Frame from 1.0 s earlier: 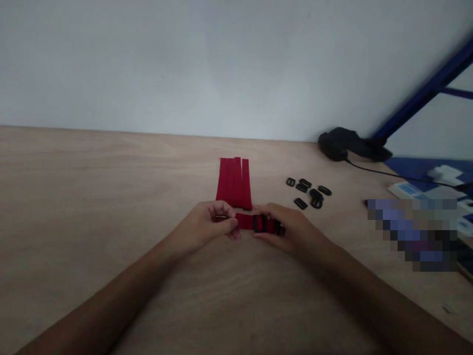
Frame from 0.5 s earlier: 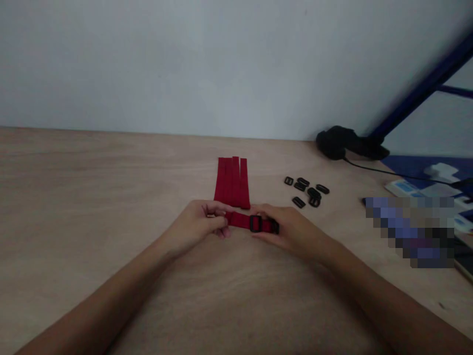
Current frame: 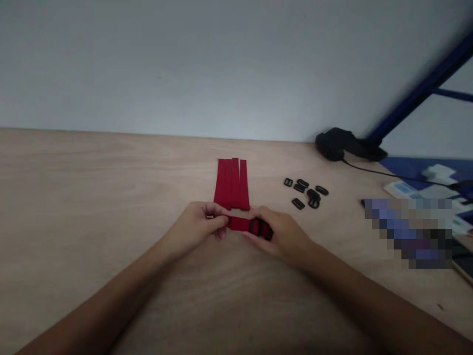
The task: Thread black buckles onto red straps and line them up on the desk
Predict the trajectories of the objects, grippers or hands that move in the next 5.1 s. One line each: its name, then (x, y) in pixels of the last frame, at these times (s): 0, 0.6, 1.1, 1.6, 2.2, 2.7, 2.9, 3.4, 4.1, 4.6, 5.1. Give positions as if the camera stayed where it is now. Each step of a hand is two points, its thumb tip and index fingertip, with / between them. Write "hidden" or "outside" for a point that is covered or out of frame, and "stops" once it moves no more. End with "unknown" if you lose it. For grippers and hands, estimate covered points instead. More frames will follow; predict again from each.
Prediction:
red strap with two black buckles: (248, 226) (246, 227) (247, 233) (255, 237) (250, 240) (248, 236) (250, 237) (243, 240) (241, 242) (236, 233) (220, 239)
left hand: (229, 219)/(231, 219) (224, 222)/(228, 222) (234, 229)/(245, 220) (249, 244)/(258, 241) (248, 250)/(261, 233) (248, 247)/(257, 234) (249, 244)/(253, 240) (249, 249)/(256, 238) (242, 252)/(250, 242) (224, 231)/(236, 230) (218, 231)/(219, 231)
right hand: (246, 234)/(246, 220) (249, 237)/(245, 222) (252, 254)/(247, 225) (257, 245)/(255, 238) (257, 244)/(254, 238) (258, 244)/(257, 238) (256, 244)/(252, 239) (254, 241)/(252, 244) (255, 239)/(255, 241) (257, 254)/(247, 247) (247, 261)/(233, 235)

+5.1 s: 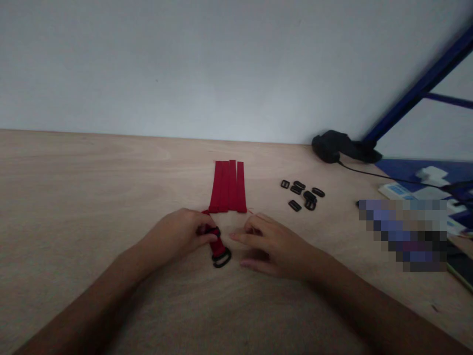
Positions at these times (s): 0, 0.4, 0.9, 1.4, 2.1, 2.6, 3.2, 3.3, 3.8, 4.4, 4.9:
red strap with two black buckles: (216, 243) (182, 194) (195, 186) (201, 181) (197, 179) stops
red strap: (216, 186) (216, 186) (216, 186) (216, 186) (216, 186) (209, 209) (229, 285) (239, 251) (219, 253) (240, 230) (242, 228)
left hand: (214, 234)/(216, 234) (178, 195)/(184, 193) (194, 201)/(198, 197) (201, 201)/(202, 193) (198, 197)/(198, 182) (205, 227)/(211, 235) (213, 262)/(214, 251) (221, 252)/(216, 250) (222, 219)/(230, 208) (219, 240)/(232, 241) (216, 234)/(230, 235)
right hand: (242, 264)/(229, 238) (248, 246)/(240, 234) (250, 244)/(242, 236) (250, 242)/(242, 236) (250, 240)/(242, 236) (250, 241)/(242, 235) (250, 238)/(243, 236) (251, 234)/(243, 231) (239, 243)/(234, 213) (254, 233)/(251, 228) (291, 201)/(296, 204)

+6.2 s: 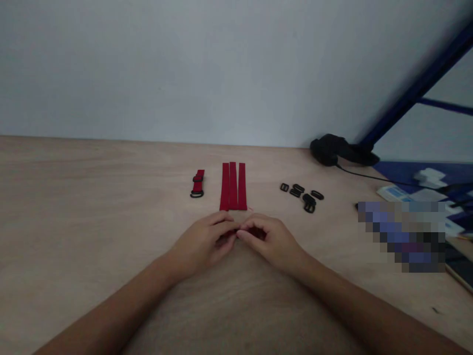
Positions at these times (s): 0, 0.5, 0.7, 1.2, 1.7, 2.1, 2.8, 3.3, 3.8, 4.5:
red strap: (246, 232) (238, 233) (242, 233) (260, 229) (265, 233) (264, 236) (263, 230) (262, 231) (261, 230) (260, 235)
black slider buckle: (239, 230) (234, 228) (233, 226) (217, 224) (219, 226) (223, 227) (232, 232) (237, 234) (241, 230) (240, 237)
left hand: (235, 236)/(245, 231) (221, 230)/(233, 224) (236, 233)/(233, 219) (221, 231)/(226, 219) (218, 233)/(226, 226) (219, 234)/(229, 226) (227, 243)/(239, 228) (232, 245)/(246, 228) (239, 235)/(233, 228) (242, 251)/(247, 220)
right hand: (239, 232)/(238, 236) (245, 230)/(241, 232) (246, 229)/(239, 228) (265, 232)/(266, 225) (251, 240)/(246, 229) (248, 242)/(242, 229) (248, 229)/(249, 236) (245, 229)/(246, 236) (245, 227)/(246, 233) (244, 233)/(242, 235)

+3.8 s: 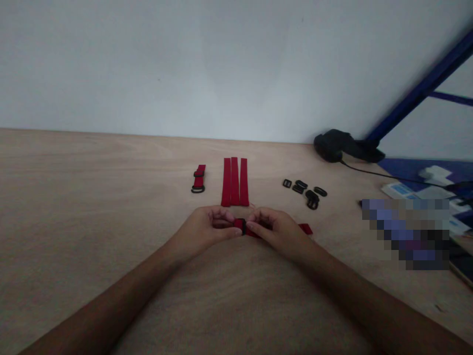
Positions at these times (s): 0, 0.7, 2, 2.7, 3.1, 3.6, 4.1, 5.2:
red strap: (264, 227) (263, 231) (246, 235) (251, 232) (247, 229) (250, 229) (256, 235) (254, 231)
left hand: (242, 232)/(236, 224) (245, 247)/(250, 216) (239, 242)/(240, 235) (243, 245)/(245, 239) (242, 242)/(248, 224) (236, 226)/(243, 215) (233, 231)/(237, 231) (225, 228)/(227, 232)
right hand: (248, 223)/(249, 229) (246, 229)/(245, 231) (247, 231)/(243, 233) (243, 233)/(247, 235) (242, 242)/(238, 230) (242, 237)/(235, 225) (236, 244)/(232, 224) (243, 237)/(240, 223)

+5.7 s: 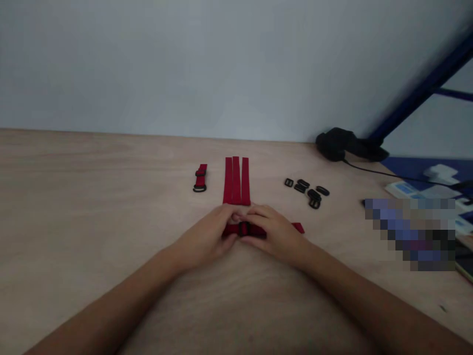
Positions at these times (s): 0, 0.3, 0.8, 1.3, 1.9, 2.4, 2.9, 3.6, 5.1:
red strap: (256, 230) (254, 232) (261, 232) (258, 228) (249, 229) (248, 229) (237, 223) (224, 223) (197, 226)
black slider buckle: (243, 229) (244, 230) (250, 230) (245, 228) (241, 229) (238, 229) (219, 220) hidden (192, 224)
black slider buckle: (315, 201) (315, 201) (315, 201) (315, 201) (315, 201) (315, 201) (297, 204) (276, 208) (245, 231)
left hand: (235, 235)/(247, 219) (238, 233)/(243, 232) (237, 234)/(242, 238) (243, 237)/(252, 233) (240, 238)/(251, 224) (242, 236)/(243, 227) (221, 226)/(228, 213) (233, 230)/(243, 223) (243, 240)/(256, 223)
right hand: (241, 239)/(236, 221) (244, 238)/(239, 227) (249, 237)/(245, 224) (253, 234)/(246, 227) (254, 232)/(251, 232) (254, 232)/(250, 233) (301, 200)/(306, 203) (276, 211)/(276, 210) (250, 225)/(244, 227)

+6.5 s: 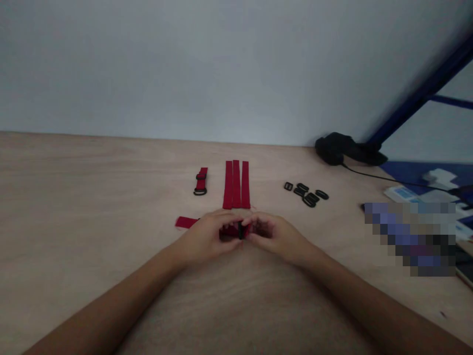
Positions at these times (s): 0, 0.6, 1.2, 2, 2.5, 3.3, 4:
red strap: (227, 231) (230, 231) (231, 235) (233, 228) (238, 229) (239, 222) (244, 226)
black slider buckle: (241, 230) (238, 227) (244, 235) (243, 232) (248, 229) (259, 224) (266, 229)
left hand: (241, 241)/(255, 222) (237, 236)/(251, 217) (246, 247)/(260, 229) (242, 231)/(252, 214) (238, 224)/(240, 220) (230, 216)/(227, 228) (240, 232)/(248, 223)
right hand: (246, 237)/(241, 228) (249, 224)/(247, 219) (248, 235)/(248, 239) (244, 240)/(242, 226) (246, 238)/(240, 228) (258, 230)/(249, 221) (247, 229)/(244, 223)

